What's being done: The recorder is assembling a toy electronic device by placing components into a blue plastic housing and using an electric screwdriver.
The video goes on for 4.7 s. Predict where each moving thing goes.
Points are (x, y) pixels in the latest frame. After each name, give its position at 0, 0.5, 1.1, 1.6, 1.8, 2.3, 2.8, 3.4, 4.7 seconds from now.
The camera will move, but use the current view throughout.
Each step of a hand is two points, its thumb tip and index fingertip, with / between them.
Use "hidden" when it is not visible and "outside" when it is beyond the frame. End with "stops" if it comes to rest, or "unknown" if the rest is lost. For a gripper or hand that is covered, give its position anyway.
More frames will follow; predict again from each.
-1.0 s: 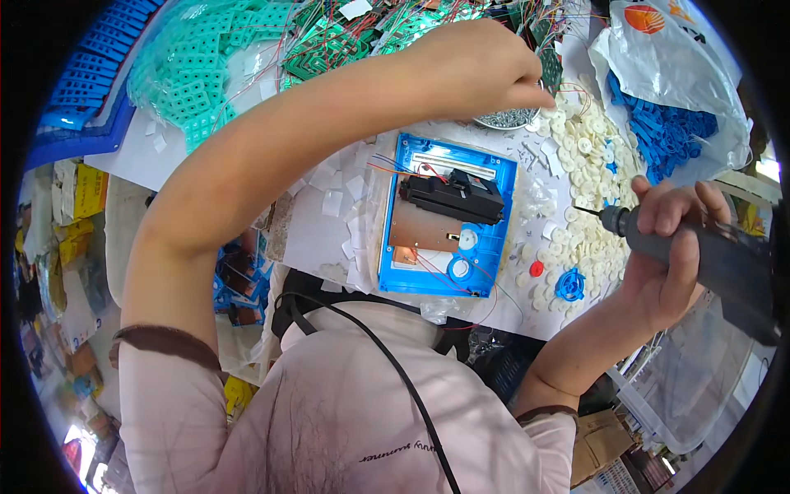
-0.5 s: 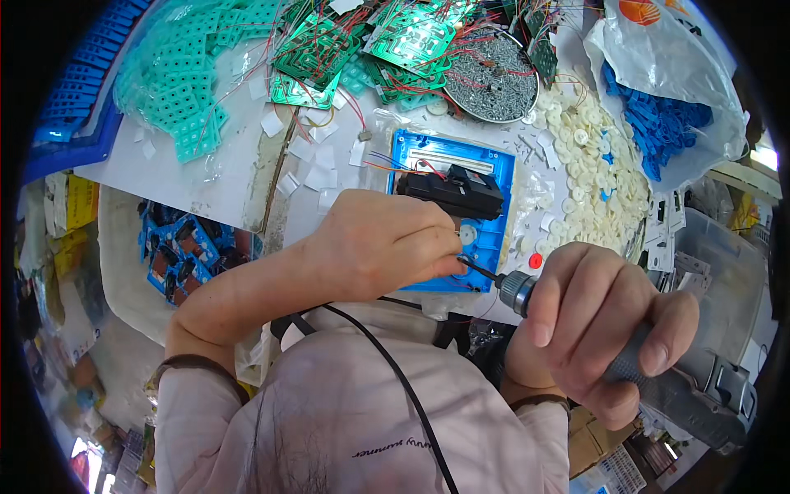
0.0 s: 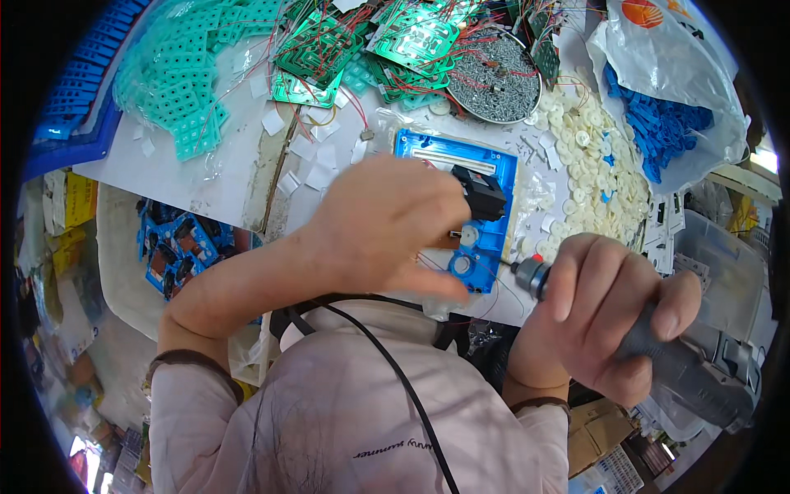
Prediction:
gray electric screwdriver: (648, 340) (623, 267) (596, 276) (643, 232) (721, 215) (721, 215) (721, 215) (721, 215) (676, 339)
black plastic module with wires: (472, 194) (455, 196) (455, 193) (464, 195) (461, 185) (463, 165) stops
left hand: (447, 268)/(456, 218) (426, 222)/(437, 180) (431, 217)/(436, 183) (435, 214)/(441, 175) (440, 207)/(437, 160) (422, 217)/(428, 155) (428, 220)/(444, 160) (470, 128)/(475, 108) (464, 233)/(475, 226)
right hand: (625, 389)/(670, 325) (575, 271)/(598, 172) (510, 266)/(542, 194) (595, 249)/(643, 140) (568, 248)/(662, 218) (490, 169)/(487, 159) (485, 199)/(480, 153) (671, 231)/(648, 108) (618, 346)/(651, 282)

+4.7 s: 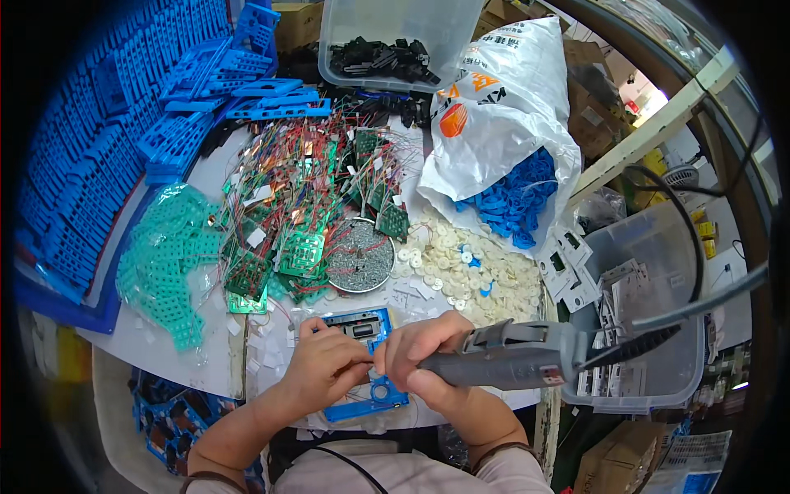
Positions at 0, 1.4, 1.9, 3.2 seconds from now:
gray electric screwdriver: (488, 362) (440, 285) (439, 283) (437, 273)
left hand: (364, 370)/(366, 363) (346, 359)/(353, 334) stops
right hand: (405, 386)/(421, 345) (369, 293)/(387, 285) (378, 294)/(388, 271) (357, 291)/(380, 285)

